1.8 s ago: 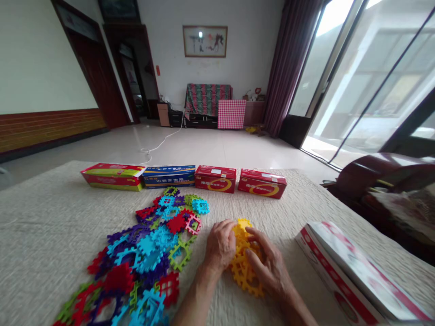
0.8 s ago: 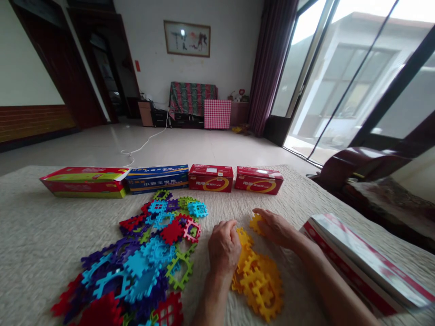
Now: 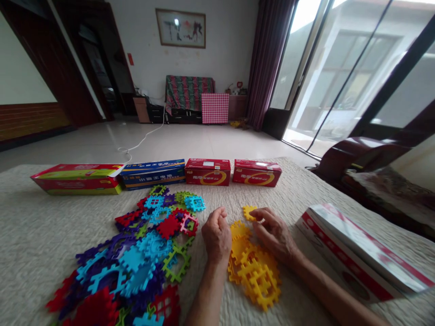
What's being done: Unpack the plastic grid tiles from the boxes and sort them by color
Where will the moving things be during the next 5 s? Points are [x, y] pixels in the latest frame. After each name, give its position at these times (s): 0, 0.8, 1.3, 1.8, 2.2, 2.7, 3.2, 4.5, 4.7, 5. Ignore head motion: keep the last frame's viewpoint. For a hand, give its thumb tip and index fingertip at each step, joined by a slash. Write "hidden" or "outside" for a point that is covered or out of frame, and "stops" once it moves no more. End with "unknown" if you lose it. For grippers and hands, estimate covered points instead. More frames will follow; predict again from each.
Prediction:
yellow solid tile: [239, 231] [240, 231] [239, 231] [254, 213] [253, 213] [252, 212] [252, 207] stops
yellow frame tile: hidden hidden hidden [240, 232] [240, 232] [240, 232] [240, 232] [237, 231] [237, 232] [239, 212]
right hand: [256, 223]/[250, 218] [245, 238]/[243, 232] [244, 227]/[243, 229] [264, 210]/[264, 209] [262, 228]/[257, 210] [255, 223]/[253, 205] [254, 215]/[250, 201] [245, 225]/[245, 230] [245, 227]/[244, 232] [246, 212]/[247, 215]

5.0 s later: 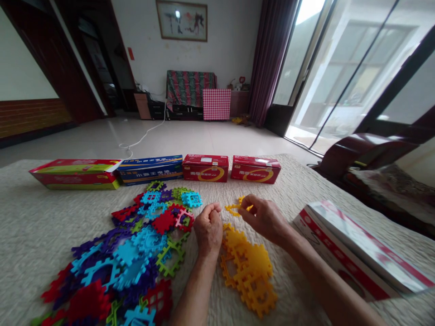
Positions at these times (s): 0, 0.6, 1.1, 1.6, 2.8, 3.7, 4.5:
yellow frame tile: [235, 209] [237, 221] [249, 201] [248, 202] [246, 200] hidden hidden
yellow frame tile: [235, 240] [235, 240] [235, 240] [235, 240] [231, 225] [244, 201] [247, 201]
right hand: [242, 209]/[243, 212] [253, 231]/[236, 227] [257, 206]/[247, 199] [251, 206]/[246, 199] [244, 228]/[235, 223] [248, 209]/[239, 198] [251, 207]/[243, 198]

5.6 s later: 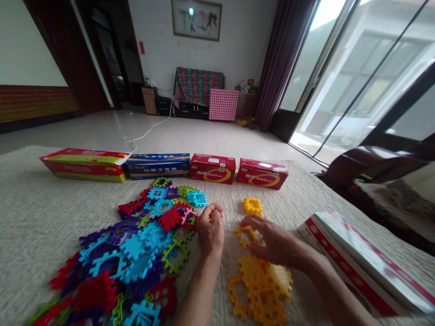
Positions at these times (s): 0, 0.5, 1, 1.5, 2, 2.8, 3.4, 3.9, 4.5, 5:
yellow arch frame tile: [247, 235] [252, 202] stops
yellow solid tile: hidden hidden hidden hidden [257, 246] [273, 265] [276, 267] [278, 245] [259, 214] [255, 216]
yellow window grid tile: [267, 304] [267, 304] [267, 304] [262, 300] [249, 244] [246, 261] [244, 269] [240, 274] stops
yellow oval frame tile: [241, 295] [241, 295] [241, 295] [240, 296] [228, 291] stops
left hand: [216, 212]/[221, 207] [216, 211]/[221, 207] [217, 212]/[222, 208] [219, 214]/[224, 209] [220, 213]/[224, 207] [246, 236]/[254, 238] [251, 239]/[257, 237] [255, 250]/[260, 246] [240, 218]/[245, 216] [232, 209]/[234, 208]
right hand: [257, 246]/[240, 229] [257, 208]/[252, 200] [265, 216]/[260, 209] outside/[247, 265] [246, 258]/[246, 221] [263, 279]/[258, 240] [266, 284]/[261, 241] [277, 259]/[275, 232] [263, 225]/[256, 202] [268, 232]/[259, 213]

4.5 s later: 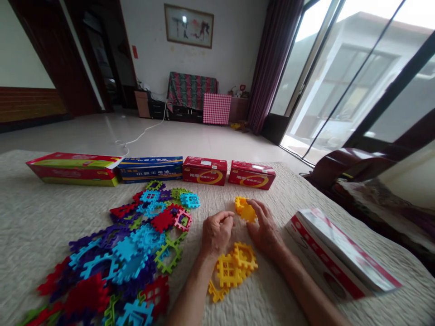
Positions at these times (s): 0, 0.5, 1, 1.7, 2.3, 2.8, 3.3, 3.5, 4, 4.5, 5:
yellow frame tile: [244, 255] [244, 255] [245, 255] [247, 217] [246, 218] [246, 218] [246, 218] [246, 218] hidden hidden hidden
yellow solid tile: hidden hidden hidden [245, 258] [245, 258] [248, 257] [258, 243] [260, 241] [248, 223] stops
left hand: [230, 217]/[235, 215] [223, 209]/[225, 208] stops
right hand: [252, 223]/[246, 202] [256, 230]/[247, 212] [251, 273]/[244, 254] [251, 225]/[245, 212] [253, 266]/[236, 245] [264, 263]/[243, 244] [265, 254]/[260, 243] [264, 249]/[258, 237] [254, 231]/[249, 220] [259, 278]/[235, 249] [253, 277]/[234, 259]

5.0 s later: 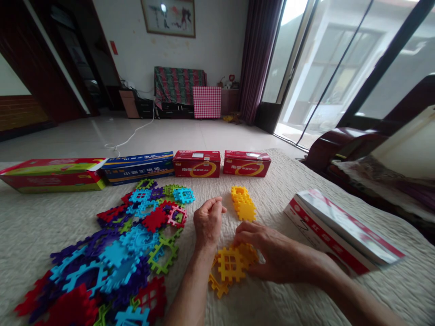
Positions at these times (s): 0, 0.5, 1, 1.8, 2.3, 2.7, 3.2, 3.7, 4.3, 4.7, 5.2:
yellow solid tile: [245, 252] [242, 242] [246, 240] [248, 213] [250, 214] [250, 214] [250, 214] [250, 214] [250, 214] [250, 214] hidden
yellow window grid tile: [231, 264] [234, 251] [231, 264] [231, 264] [230, 265] [219, 261] [223, 257] [232, 250] [233, 237] [229, 244] [250, 219]
left hand: [219, 201]/[222, 199] [220, 202]/[223, 200] [220, 202]/[223, 199] [220, 202]/[223, 199] [220, 202]/[224, 200] [208, 213]/[214, 209] [200, 223]/[208, 220] [206, 212]/[216, 209] stops
right hand: [255, 266]/[234, 250] [245, 238]/[247, 249] [256, 252]/[244, 231] [259, 223]/[250, 208] [234, 244]/[228, 247] [231, 251]/[227, 253] [228, 278]/[216, 252] [244, 268]/[223, 246] [233, 243]/[225, 225] [233, 257]/[217, 245] [255, 229]/[245, 213]

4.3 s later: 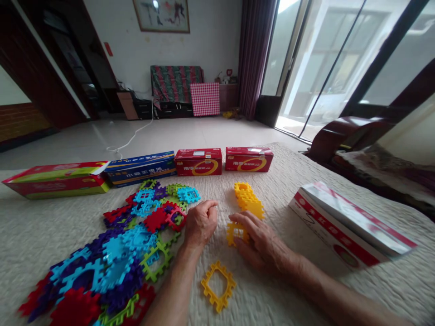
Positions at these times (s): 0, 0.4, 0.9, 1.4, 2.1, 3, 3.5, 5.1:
yellow window grid tile: [238, 234] [234, 241] [255, 215] [255, 215] [255, 214] hidden hidden hidden
yellow oval frame tile: [218, 285] [218, 285] [218, 285] [218, 285] [222, 272] [250, 221] [256, 218] [259, 219]
right hand: [239, 239]/[229, 222] [239, 254]/[222, 242] [260, 224]/[249, 209] [259, 227]/[248, 213] [234, 272]/[218, 270] [255, 234]/[243, 212] [265, 231]/[251, 208] [229, 215]/[222, 213]

